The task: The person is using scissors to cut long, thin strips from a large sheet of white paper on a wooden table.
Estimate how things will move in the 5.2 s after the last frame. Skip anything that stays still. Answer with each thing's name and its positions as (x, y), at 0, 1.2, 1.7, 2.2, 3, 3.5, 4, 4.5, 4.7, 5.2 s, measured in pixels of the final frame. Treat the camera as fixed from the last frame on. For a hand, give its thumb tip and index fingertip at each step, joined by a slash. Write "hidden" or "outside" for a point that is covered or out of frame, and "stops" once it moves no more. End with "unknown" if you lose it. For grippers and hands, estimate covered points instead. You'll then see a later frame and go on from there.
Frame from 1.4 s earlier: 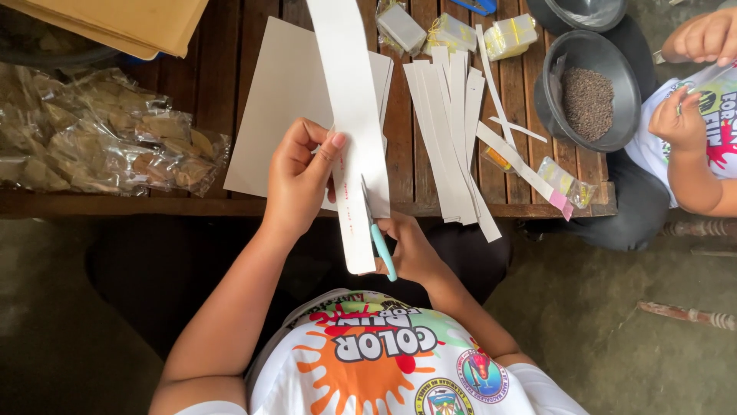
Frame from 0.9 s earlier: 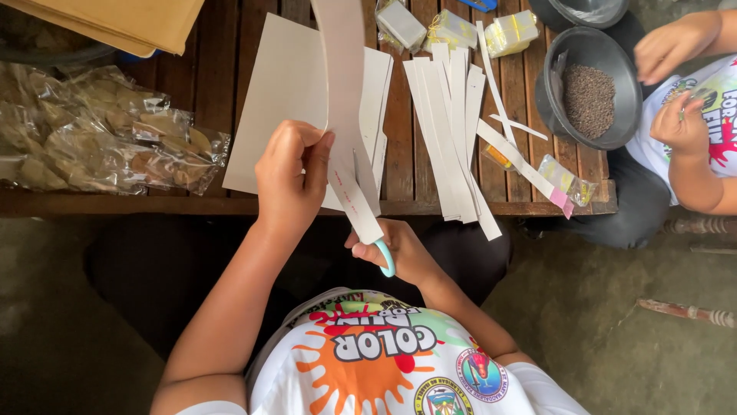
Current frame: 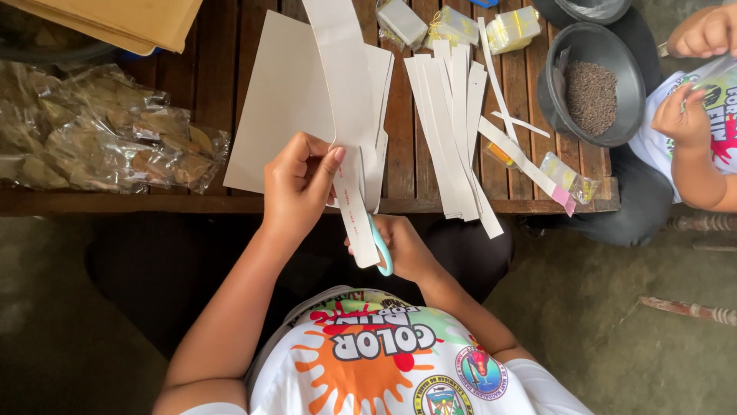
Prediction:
scissors with light blue handles: (372, 221) (385, 215) (393, 216) (388, 211) (383, 206) (380, 199) (374, 212) (379, 202) stops
long white paper strip with red writing: (351, 127) (376, 141) (387, 159) (376, 154) (376, 172) (378, 178) (368, 184) (372, 196) stops
left hand: (338, 149)/(333, 160) (364, 170)/(359, 181) (376, 187)/(370, 198) (371, 188)/(364, 198) (363, 153)/(357, 166) (365, 158)/(359, 172) (342, 125)/(339, 147) (358, 146)/(352, 165) (358, 152)/(351, 170) (355, 145)/(346, 160)
right hand: (349, 249)/(363, 250) (358, 232)/(383, 255) (361, 232)/(382, 250) (364, 222)/(391, 251) (354, 239)/(375, 249) (359, 236)/(384, 250) (366, 231)/(382, 251) (358, 234)/(372, 240) (357, 229)/(368, 234) (352, 223)/(372, 239)

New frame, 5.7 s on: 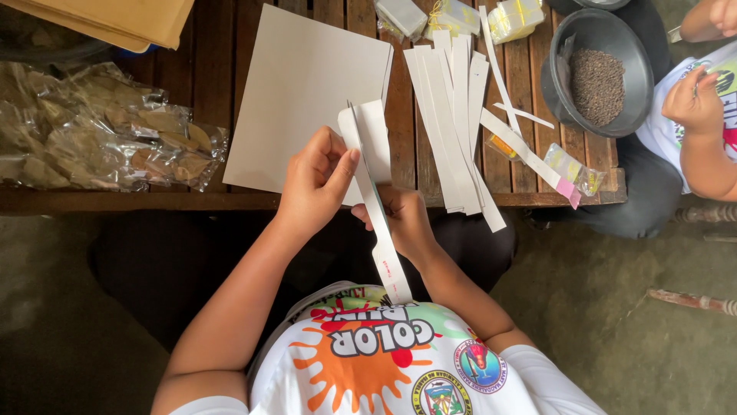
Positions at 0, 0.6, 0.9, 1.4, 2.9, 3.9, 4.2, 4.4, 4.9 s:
scissors with light blue handles: (370, 179) (426, 202) (449, 211) (463, 206) (407, 174) (450, 165) (451, 175) (466, 166) (485, 169)
long white paper strip with red writing: (370, 194) (344, 161) (290, 114) (414, 138) (438, 115) hidden hidden hidden hidden
white paper folder: (309, 103) (309, 103) (309, 103) (309, 103) (325, 95) (355, 132) (356, 127) (323, 128) (307, 110)
left hand: (353, 150)/(345, 165) (324, 118)/(313, 132) (283, 72)/(264, 79) (405, 95)/(394, 79) (339, 189)/(342, 174) (371, 217)/(360, 215) (312, 220)/(307, 220) (265, 219)/(239, 202) (252, 189)/(246, 160)
right hand: (347, 211)/(365, 230) (359, 217)/(376, 230) (436, 239)/(449, 238) (389, 237)/(418, 201) (383, 196)/(403, 174) (413, 201)/(416, 167) (420, 204)/(434, 169) (429, 199)/(445, 166) (450, 187)/(468, 156)

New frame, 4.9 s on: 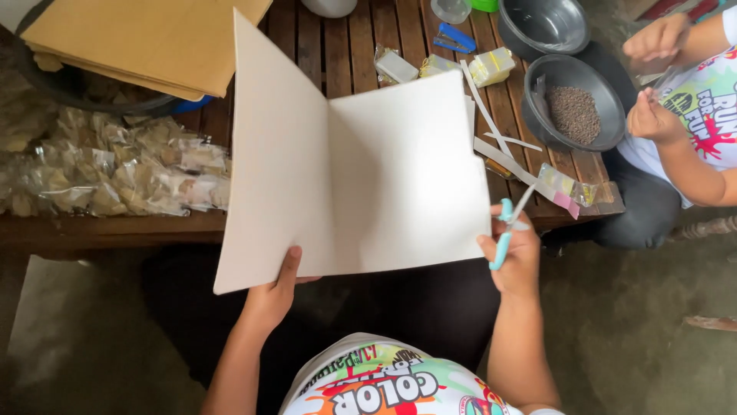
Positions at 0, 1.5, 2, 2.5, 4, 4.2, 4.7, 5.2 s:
scissors with light blue handles: (509, 221) (373, 261) (359, 247) (377, 250) (401, 255) (406, 237) (387, 208) (355, 215)
white paper folder: (343, 179) (304, 88) (309, 114) (310, 122) (266, 144) (326, 118) (343, 95) (336, 108)
left hand: (295, 248)/(289, 223) (283, 178)/(331, 171) (292, 200)/(321, 190) (292, 202)/(319, 180) (376, 212)/(379, 208) (362, 197)/(360, 184) (346, 179)/(344, 163) (323, 155)/(319, 153)
right hand: (476, 240)/(491, 210) (356, 297)/(355, 278) (341, 279)/(344, 259) (360, 286)/(366, 261) (397, 320)/(365, 240) (391, 296)/(371, 214) (389, 243)/(355, 218) (367, 219)/(327, 244)

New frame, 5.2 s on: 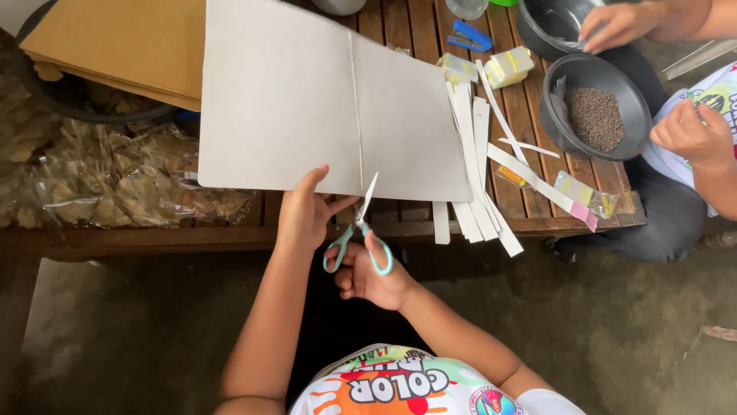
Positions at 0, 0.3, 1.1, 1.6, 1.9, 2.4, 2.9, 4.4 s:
scissors with light blue handles: (359, 224) (358, 233) (389, 223) (385, 227) (383, 229) (382, 230) (381, 230) (403, 234)
white paper folder: (340, 115) (350, 124) (367, 111) (358, 121) (353, 123) (331, 124) (332, 133) (409, 154)
left hand: (327, 164)/(323, 160) (326, 180)/(313, 161) (304, 203)/(335, 177) (299, 210)/(327, 180) (299, 209)/(323, 182) (301, 209)/(323, 183) (301, 210)/(324, 186) (343, 241)/(358, 226)
right hand: (372, 228)/(331, 252) (369, 233)/(333, 261) (367, 266)/(360, 224) (363, 265)/(358, 229) (362, 262)/(364, 250) (359, 252)/(371, 263) (360, 256)/(367, 270) (391, 254)/(393, 260)

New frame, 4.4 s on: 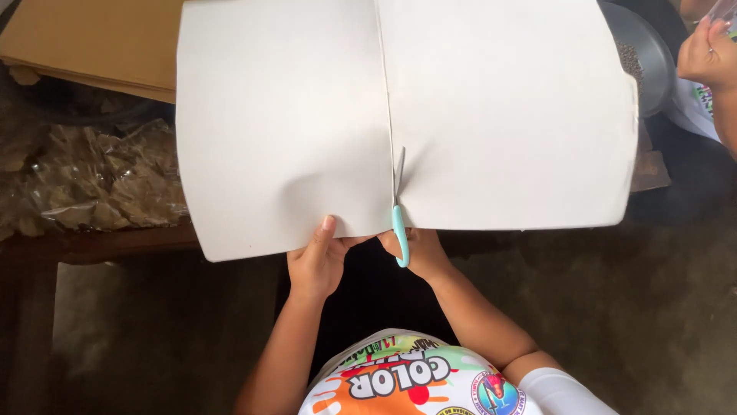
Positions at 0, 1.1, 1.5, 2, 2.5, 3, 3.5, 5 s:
scissors with light blue handles: (396, 207) (397, 217) (393, 219) (390, 217) (407, 247) (385, 220) (384, 209) (389, 212)
white paper folder: (388, 121) (359, 128) (327, 128) (324, 130) (294, 125) (308, 135) (315, 149) (298, 167)
left hand: (326, 220)/(340, 204) (201, 213)/(193, 196) (198, 213)/(188, 199) (198, 213)/(188, 197) (164, 207)/(134, 183) (186, 215)/(165, 186) (217, 221)/(194, 200) (230, 232)/(214, 213)
right hand: (385, 229)/(389, 235) (389, 245)/(398, 201) (381, 243)/(417, 254) (386, 248)/(390, 248) (419, 290)/(423, 279) (399, 258)/(398, 256) (374, 233)/(405, 246) (364, 216)/(408, 236)

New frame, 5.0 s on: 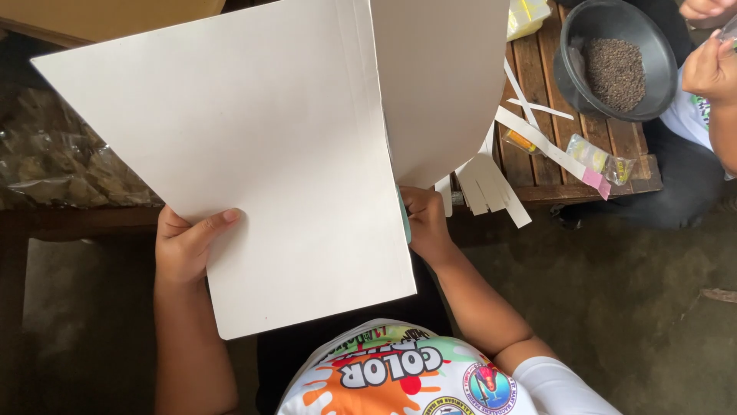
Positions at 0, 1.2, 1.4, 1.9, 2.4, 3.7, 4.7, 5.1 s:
scissors with light blue handles: (401, 202) (399, 185) (398, 182) (398, 167) (398, 156) (404, 127) (430, 208) (469, 202)
white paper folder: (305, 150) (301, 162) (296, 167) (296, 173) (290, 180) (246, 176) (282, 157) (301, 146)
white folder half with tab: (443, 81) (450, 83) (446, 84) (452, 80) (450, 76) (401, 116) stops
left hand: (232, 214)/(216, 193) (238, 227)/(227, 205) (238, 228)/(226, 206) (240, 236)/(230, 211) (240, 238)/(230, 216) (213, 240)/(195, 215) (251, 242)/(237, 222) (280, 240)/(259, 208)
right hand: (374, 204)/(418, 227) (378, 184)/(413, 212) (369, 183)/(401, 215) (372, 164)/(395, 195) (375, 171)/(378, 149) (378, 156)/(389, 176) (397, 237)/(405, 235) (423, 218)/(428, 207)

